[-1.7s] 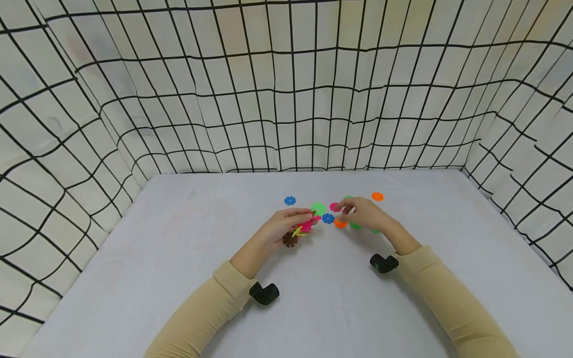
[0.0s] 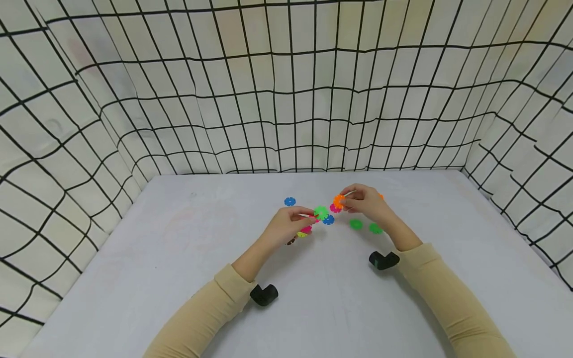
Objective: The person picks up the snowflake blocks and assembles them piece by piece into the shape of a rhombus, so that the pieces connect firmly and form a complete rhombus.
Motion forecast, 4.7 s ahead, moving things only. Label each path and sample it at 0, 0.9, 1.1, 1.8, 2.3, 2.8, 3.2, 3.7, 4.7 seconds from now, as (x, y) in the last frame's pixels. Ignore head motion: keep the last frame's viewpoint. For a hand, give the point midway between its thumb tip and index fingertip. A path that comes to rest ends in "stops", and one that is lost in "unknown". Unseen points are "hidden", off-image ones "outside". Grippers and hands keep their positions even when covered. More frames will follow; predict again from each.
multicolored snowflake block chain: (307, 229) (311, 229) (311, 229) (311, 229) (312, 230) (313, 232) (310, 225) (310, 219) (312, 218)
orange snowflake block: (338, 201) (331, 200) (329, 201) (331, 203) stops
right hand: (330, 198) (321, 196) (320, 198) (322, 200) (325, 201) (323, 202) stops

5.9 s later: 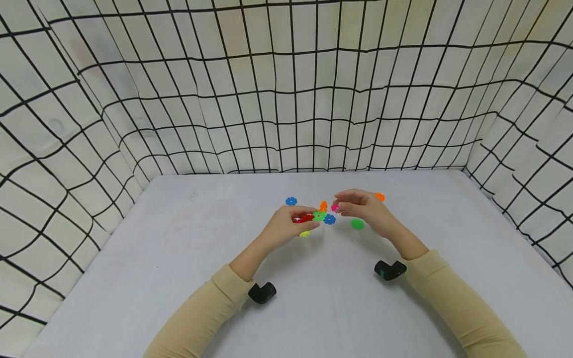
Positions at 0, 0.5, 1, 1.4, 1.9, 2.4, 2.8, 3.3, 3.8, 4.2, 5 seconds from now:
light green snowflake block: (358, 224) (358, 224) (358, 224) (357, 222) (357, 222) (358, 218) (349, 204) (341, 204) (338, 206) stops
right hand: (327, 202) (337, 208) (341, 222) (343, 223) (344, 223) (342, 220) (335, 202) (329, 199) (325, 201) stops

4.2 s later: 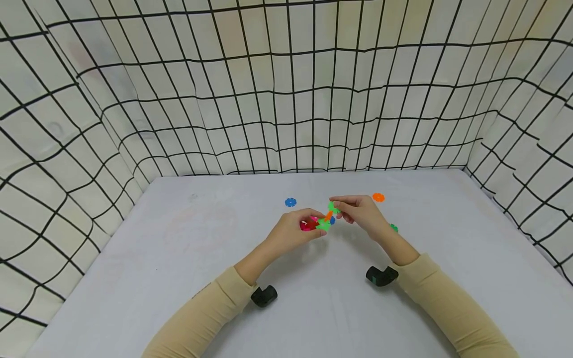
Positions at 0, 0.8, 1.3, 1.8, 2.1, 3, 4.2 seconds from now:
orange snowflake block: (329, 216) (328, 212) (328, 213) (327, 211) (326, 211) (322, 211) (317, 212)
light green snowflake block: (334, 208) (332, 207) (332, 207) (331, 205) (330, 205) (328, 203) (324, 203)

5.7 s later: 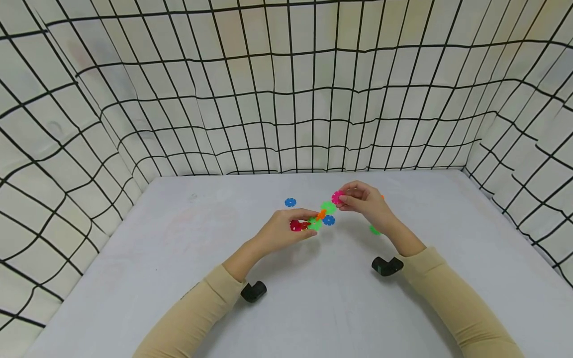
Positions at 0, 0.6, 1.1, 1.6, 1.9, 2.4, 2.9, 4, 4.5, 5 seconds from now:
multicolored snowflake block chain: (298, 226) (301, 226) (306, 225) (308, 223) (310, 226) (306, 220) (305, 218) (300, 208) (295, 204) (294, 205)
left hand: (307, 224) (308, 220) (313, 219) (315, 218) (317, 219) (312, 214) (303, 219) (267, 194) stops
right hand: (328, 196) (326, 198) (332, 197) (335, 197) (335, 197) (336, 197) (337, 197) (334, 201) (332, 204) (347, 207)

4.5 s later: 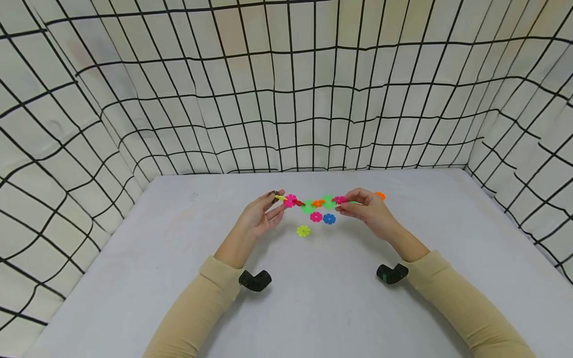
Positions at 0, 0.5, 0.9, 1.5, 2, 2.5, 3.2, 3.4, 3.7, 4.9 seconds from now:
multicolored snowflake block chain: (295, 203) (294, 204) (294, 204) (296, 206) (298, 211) (301, 215) (303, 223) stops
orange snowflake block: (318, 204) (317, 206) (316, 206) (319, 211) (320, 217) (324, 224) (324, 235) (326, 239) stops
light green snowflake block: (329, 203) (327, 205) (326, 205) (329, 210) (331, 217) (335, 224) (336, 238) (338, 242) stops
pink snowflake block: (339, 200) (338, 203) (336, 203) (340, 210) (343, 217) (347, 226) (348, 242) (349, 247) stops
light green snowflake block: (375, 229) (375, 229) (375, 229) (376, 227) (371, 220) (346, 196) (312, 199) (308, 202) (302, 207) (299, 209)
left hand: (267, 192) (266, 193) (264, 193) (266, 194) (269, 197) (273, 199) (280, 204) stops
right hand: (332, 203) (348, 206) (365, 224) (365, 226) (362, 217) (339, 194) (307, 197) (302, 201) (297, 205) (291, 208)

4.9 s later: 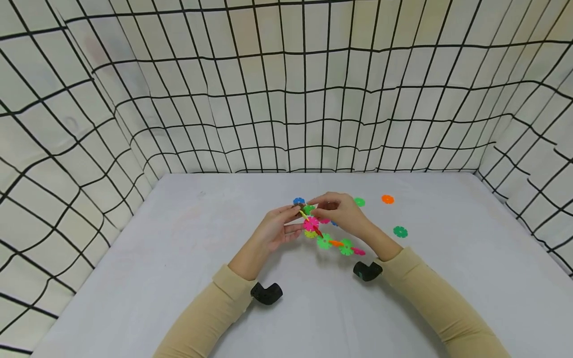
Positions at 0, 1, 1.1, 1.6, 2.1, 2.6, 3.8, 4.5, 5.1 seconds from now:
right hand: (300, 209) (299, 215) (300, 215) (300, 218) (299, 217) (302, 211) (325, 220) (323, 216) (318, 212)

